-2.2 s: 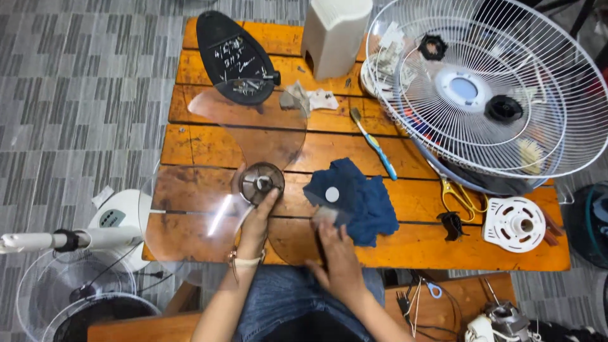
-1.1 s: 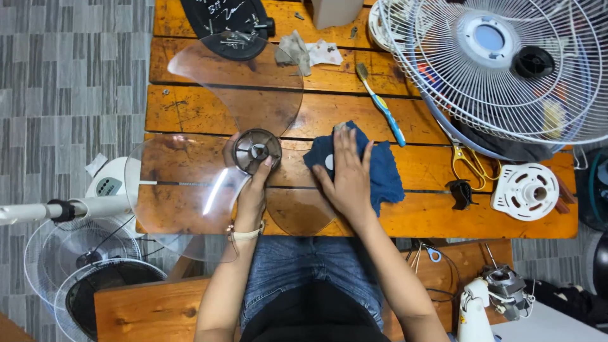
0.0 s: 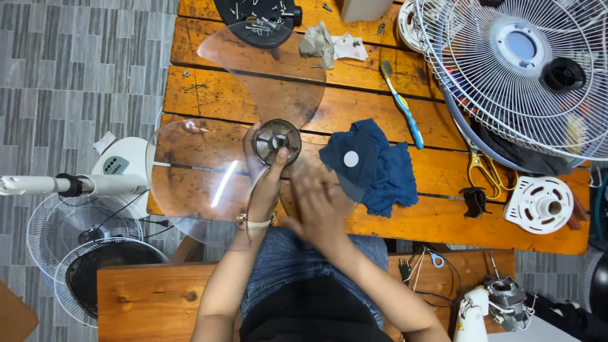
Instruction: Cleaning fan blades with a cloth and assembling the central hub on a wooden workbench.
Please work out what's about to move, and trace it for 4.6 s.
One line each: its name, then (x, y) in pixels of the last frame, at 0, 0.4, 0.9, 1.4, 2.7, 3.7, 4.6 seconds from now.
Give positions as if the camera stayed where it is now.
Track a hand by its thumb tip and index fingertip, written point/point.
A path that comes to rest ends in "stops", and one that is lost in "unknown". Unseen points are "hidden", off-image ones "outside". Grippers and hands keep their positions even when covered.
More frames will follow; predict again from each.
transparent three-blade fan propeller: (277, 143) (281, 142) (282, 141) (281, 139) (278, 141) (270, 140) (143, 106)
small gray wiping cloth: (305, 174) (322, 174) (328, 197) (337, 194) (288, 186) (327, 174) (392, 177)
left hand: (287, 148)/(257, 124) (276, 137)/(262, 118) (291, 141)/(265, 123) (290, 130)/(274, 121) (283, 135)/(256, 121) (274, 145)/(247, 125) (142, 183)/(51, 25)
right hand: (274, 222)/(290, 178) (303, 215)/(316, 177) (314, 233)/(324, 198) (323, 228)/(335, 196) (269, 242)/(280, 192) (309, 217)/(324, 181) (414, 203)/(398, 181)

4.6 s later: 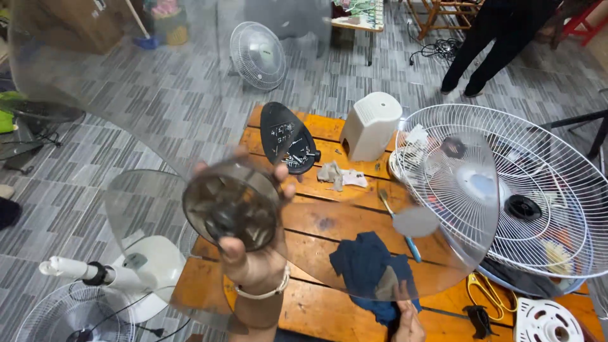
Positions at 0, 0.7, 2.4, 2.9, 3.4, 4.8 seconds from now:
transparent three-blade fan propeller: (233, 204) (244, 167) (260, 147) (268, 147) (306, 137) (306, 157)
left hand: (228, 241)/(201, 167) (242, 182)/(239, 146) (233, 149)/(280, 121) (240, 160)/(295, 128) (294, 159)/(315, 126) (309, 171)/(297, 131)
right hand: (412, 313)/(396, 291) (403, 311)/(391, 288) (405, 276)/(389, 277) unknown

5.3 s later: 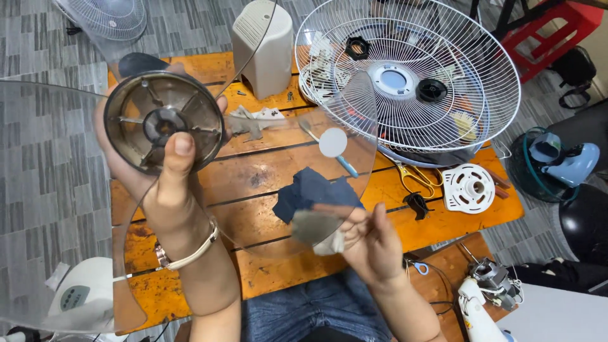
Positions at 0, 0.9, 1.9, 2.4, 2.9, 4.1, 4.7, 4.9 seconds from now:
transparent three-blade fan propeller: (164, 123) (152, 111) (200, 109) (196, 113) (117, 140) (57, 192) (176, 127) (184, 125)
small gray wiping cloth: (318, 231) (323, 212) (344, 206) (375, 187) (337, 239) (324, 207) (363, 195) (362, 215)
left hand: (183, 139)/(122, 92) (164, 124)/(117, 83) (213, 117)/(170, 83) (209, 123)/(167, 86) (107, 154)/(104, 105) (40, 237)/(29, 156) (190, 135)/(168, 102) (200, 134)/(164, 92)
right hand: (379, 203)/(316, 208) (397, 223)/(322, 199) (416, 211)/(356, 196) (447, 203)/(388, 193) (348, 240)/(343, 224) (329, 206)/(328, 200) (374, 199)/(364, 173) (385, 225)/(367, 197)

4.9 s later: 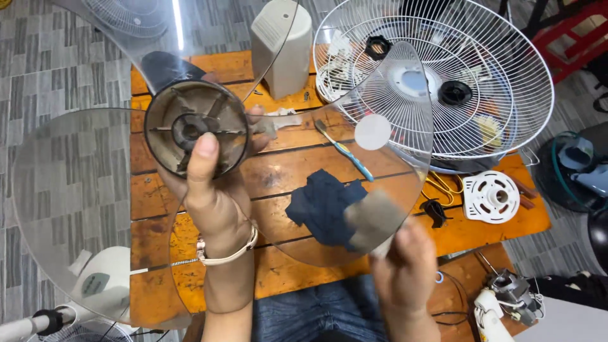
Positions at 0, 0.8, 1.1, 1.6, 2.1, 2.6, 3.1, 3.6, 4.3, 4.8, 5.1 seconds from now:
transparent three-blade fan propeller: (197, 129) (185, 133) (217, 152) (222, 160) (205, 154) (220, 156) (268, 162) (245, 138) (220, 126) (201, 122) (206, 125)
small gray wiping cloth: (375, 222) (351, 247) (352, 240) (343, 244) (368, 232) (408, 208) (440, 181) (396, 181) (403, 218) (310, 237) (295, 223)
left hand: (212, 139)/(179, 95) (204, 144)/(173, 94) (239, 167)/(174, 117) (245, 178)/(193, 126) (230, 173)/(182, 114) (241, 181)/(194, 116) (279, 197)/(241, 125) (249, 153)/(250, 101) (231, 136)/(211, 96) (207, 127)/(187, 98) (220, 130)/(193, 97)
right hand: (399, 234)/(381, 204) (354, 263)/(351, 237) (340, 247)/(335, 240) (326, 251)/(325, 245) (353, 234)/(353, 233) (394, 211)/(395, 214) (436, 177)/(431, 177) (403, 198)/(388, 167) (441, 250)/(414, 241) (380, 256)/(330, 254) (373, 221)/(314, 225)

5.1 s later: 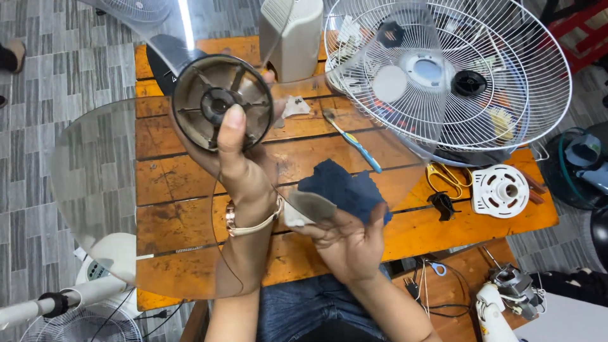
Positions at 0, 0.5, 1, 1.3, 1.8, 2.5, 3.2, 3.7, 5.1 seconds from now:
transparent three-blade fan propeller: (222, 104) (194, 99) (214, 119) (75, 114) (267, 106) (363, 159) (350, 142) (287, 93) (277, 108)
small gray wiping cloth: (306, 209) (338, 204) (331, 205) (464, 182) (396, 191) (373, 212) (354, 211) (389, 234) (365, 231)
left hand: (237, 109)/(208, 74) (209, 102)/(181, 71) (237, 130)/(166, 99) (95, 114)/(42, 99) (274, 120)/(260, 64) (371, 178)/(349, 105) (357, 161)/(332, 96) (292, 98)/(290, 68) (286, 123)/(264, 70)
right hand: (385, 209)/(326, 212) (336, 224)/(333, 203) (331, 211)/(325, 208) (456, 187)/(463, 186) (395, 197)/(404, 184) (369, 212)/(374, 211) (341, 219)/(341, 212) (388, 251)/(388, 252) (402, 235)/(382, 227)

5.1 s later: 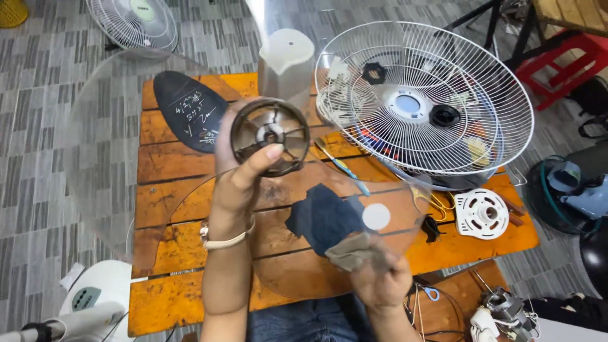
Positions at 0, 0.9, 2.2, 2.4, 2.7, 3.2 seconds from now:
transparent three-blade fan propeller: (270, 137) (239, 246) (211, 222) (212, 221) (213, 222) (224, 221)
small gray wiping cloth: (353, 252) (326, 288) (286, 213) stops
left hand: (277, 149)/(259, 105) (244, 260)/(226, 224) (215, 224)/(207, 214) (215, 223)/(216, 213) (214, 225)/(224, 214) (224, 221)/(230, 211)
right hand: (387, 254)/(368, 247) (341, 307)/(333, 279) (291, 341)/(276, 332) (295, 329)/(280, 322) (307, 321)/(305, 305) (321, 314)/(319, 300)

